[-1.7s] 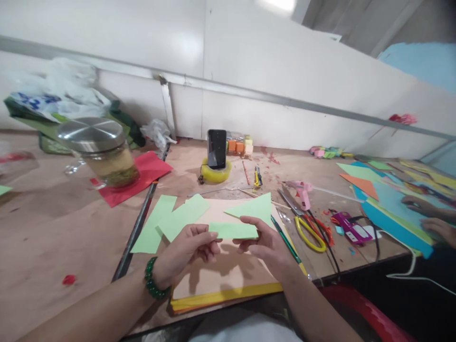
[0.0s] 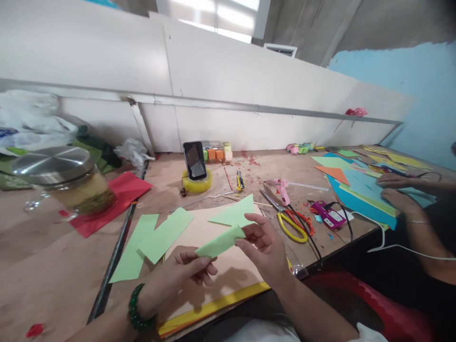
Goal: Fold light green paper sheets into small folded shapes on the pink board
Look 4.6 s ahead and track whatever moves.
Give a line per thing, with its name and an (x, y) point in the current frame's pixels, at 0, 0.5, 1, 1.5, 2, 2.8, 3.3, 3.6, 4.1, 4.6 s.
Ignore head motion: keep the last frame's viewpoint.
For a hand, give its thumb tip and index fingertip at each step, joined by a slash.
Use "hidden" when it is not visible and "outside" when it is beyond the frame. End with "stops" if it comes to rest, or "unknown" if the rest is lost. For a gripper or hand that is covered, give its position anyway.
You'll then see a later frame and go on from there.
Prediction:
folded light green paper: (221, 242) (208, 261) (206, 265) (203, 265) (202, 268) (216, 258) (211, 260) stops
left hand: (215, 259)/(215, 271) (219, 271)/(217, 287) (219, 275)/(221, 293) (223, 280)/(213, 271) (213, 283)/(217, 271) (208, 279)/(225, 272) (198, 299)/(215, 285) (199, 297)/(217, 283) (199, 299)/(215, 290) (200, 297)/(219, 285)
right hand: (236, 240)/(244, 219) (218, 264)/(217, 242) (219, 264)/(221, 260) (219, 261)/(215, 264) (219, 253)/(214, 251) (227, 252)/(221, 242) (226, 251)/(222, 241) (227, 250)/(223, 242) (227, 247)/(223, 240) (227, 246)/(222, 241)

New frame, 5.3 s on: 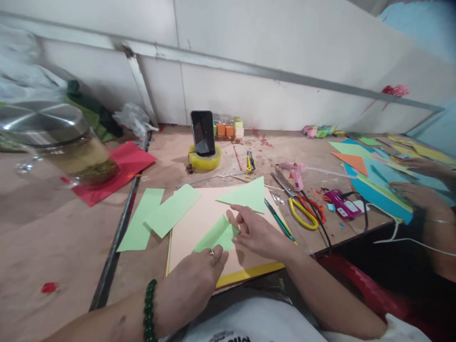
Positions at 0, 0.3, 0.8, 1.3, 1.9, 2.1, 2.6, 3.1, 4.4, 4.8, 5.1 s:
folded light green paper: (217, 237) (218, 237) (215, 242) (218, 242) (213, 243) (216, 243) (218, 243) (216, 243) (223, 250) stops
left hand: (209, 272)/(226, 260) (205, 273)/(227, 256) (209, 291)/(218, 268) (215, 288)/(219, 270) (204, 285)/(218, 270) (202, 284)/(217, 269) (205, 285)/(218, 269) (203, 284)/(217, 268) (202, 255)/(213, 257) (205, 276)/(220, 259) (216, 275)/(220, 258)
right hand: (240, 237)/(228, 209) (242, 229)/(230, 211) (232, 245)/(229, 247) (244, 232)/(244, 235) (223, 236)/(228, 236) (233, 220)/(235, 224) (237, 219)/(243, 213) (234, 219)/(232, 214) (239, 232)/(229, 230) (246, 236)/(234, 237) (240, 238)/(235, 238)

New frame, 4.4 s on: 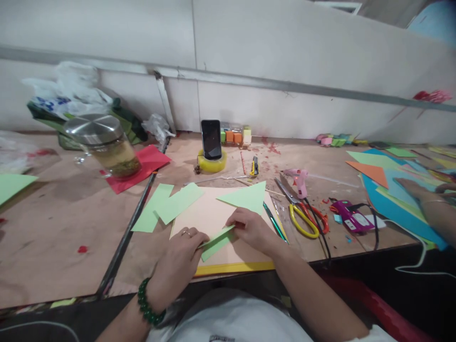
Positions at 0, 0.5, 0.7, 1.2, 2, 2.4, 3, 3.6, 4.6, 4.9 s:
folded light green paper: (217, 243) (218, 243) (218, 243) (220, 242) (223, 241) (224, 239) (223, 241) (210, 255) (218, 244) (218, 242)
left hand: (197, 243)/(207, 247) (197, 261)/(212, 249) (207, 262)/(212, 249) (193, 266)/(212, 252) (210, 255)/(216, 246) (210, 255)/(216, 243) (201, 261)/(215, 256) (196, 270)/(207, 258) (206, 270)/(214, 255) (204, 268)/(213, 258)
right hand: (235, 230)/(225, 227) (239, 233)/(229, 233) (234, 234)/(229, 234) (233, 234)/(233, 238) (224, 229)/(235, 233) (224, 221)/(232, 225) (230, 222)/(231, 221) (203, 245)/(215, 229) (229, 238)/(233, 230) (239, 228)/(242, 230)

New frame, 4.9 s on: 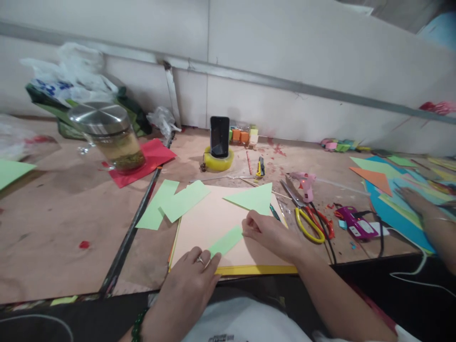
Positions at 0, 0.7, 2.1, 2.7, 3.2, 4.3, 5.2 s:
folded light green paper: (225, 242) (227, 233) (237, 242) (249, 248) (234, 240) (234, 239) (230, 234)
left hand: (211, 269)/(219, 259) (214, 241)/(218, 247) (239, 242)/(236, 255) (221, 260)/(242, 238) (220, 242)/(218, 254) (212, 263)/(229, 258) (240, 250)/(237, 228)
right hand: (246, 229)/(250, 231) (242, 241)/(240, 234) (248, 240)/(241, 224) (254, 237)/(237, 229) (245, 245)/(241, 247) (261, 236)/(252, 213) (249, 256)/(244, 257)

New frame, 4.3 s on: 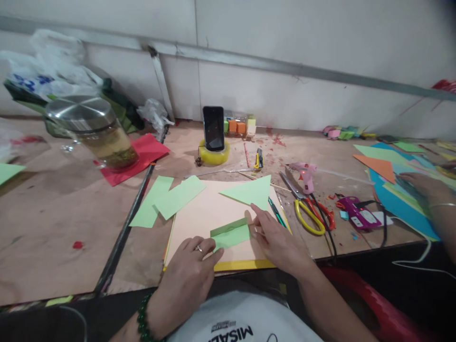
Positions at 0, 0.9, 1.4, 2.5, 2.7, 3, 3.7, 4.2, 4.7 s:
folded light green paper: (230, 235) (224, 231) (229, 244) (227, 249) (240, 239) (247, 215) (236, 214) (233, 215) (231, 215)
left hand: (207, 260)/(225, 254) (234, 247)/(232, 224) (228, 246)/(235, 246) (230, 242)/(231, 233) (213, 224)/(212, 198) (233, 243)/(242, 227) (232, 217)/(221, 194) (234, 219)/(228, 225) (233, 220)/(232, 215)
right hand: (259, 230)/(249, 208) (244, 252)/(238, 255) (245, 242)/(237, 228) (245, 257)/(228, 250) (253, 249)/(241, 243) (255, 233)/(248, 227) (243, 228)/(237, 228) (242, 223)/(247, 232) (242, 220)/(249, 200)

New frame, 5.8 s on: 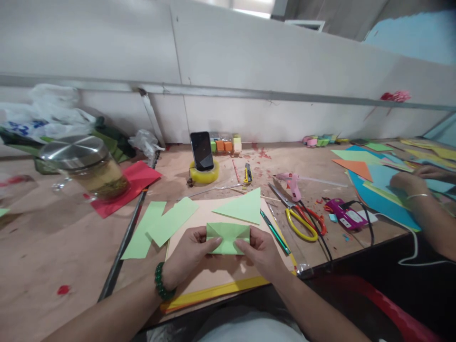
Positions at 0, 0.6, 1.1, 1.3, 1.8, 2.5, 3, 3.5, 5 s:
folded light green paper: (228, 238) (230, 244) (229, 235) (229, 236) (229, 243) (227, 245) (227, 246) (227, 247) (221, 270)
left hand: (227, 238)/(225, 242) (223, 241)/(223, 235) (225, 239)/(225, 240) (225, 238)/(225, 241) (221, 238)/(219, 248) (225, 240)/(218, 254) (225, 240)/(215, 257) (226, 240)/(215, 255) (225, 253)/(221, 269)
right hand: (233, 240)/(233, 239) (238, 242)/(233, 239) (236, 242)/(231, 235) (236, 241)/(231, 235) (243, 247)/(233, 246) (244, 253)/(230, 250) (244, 257)/(231, 253) (240, 240)/(235, 226) (226, 247)/(225, 232)

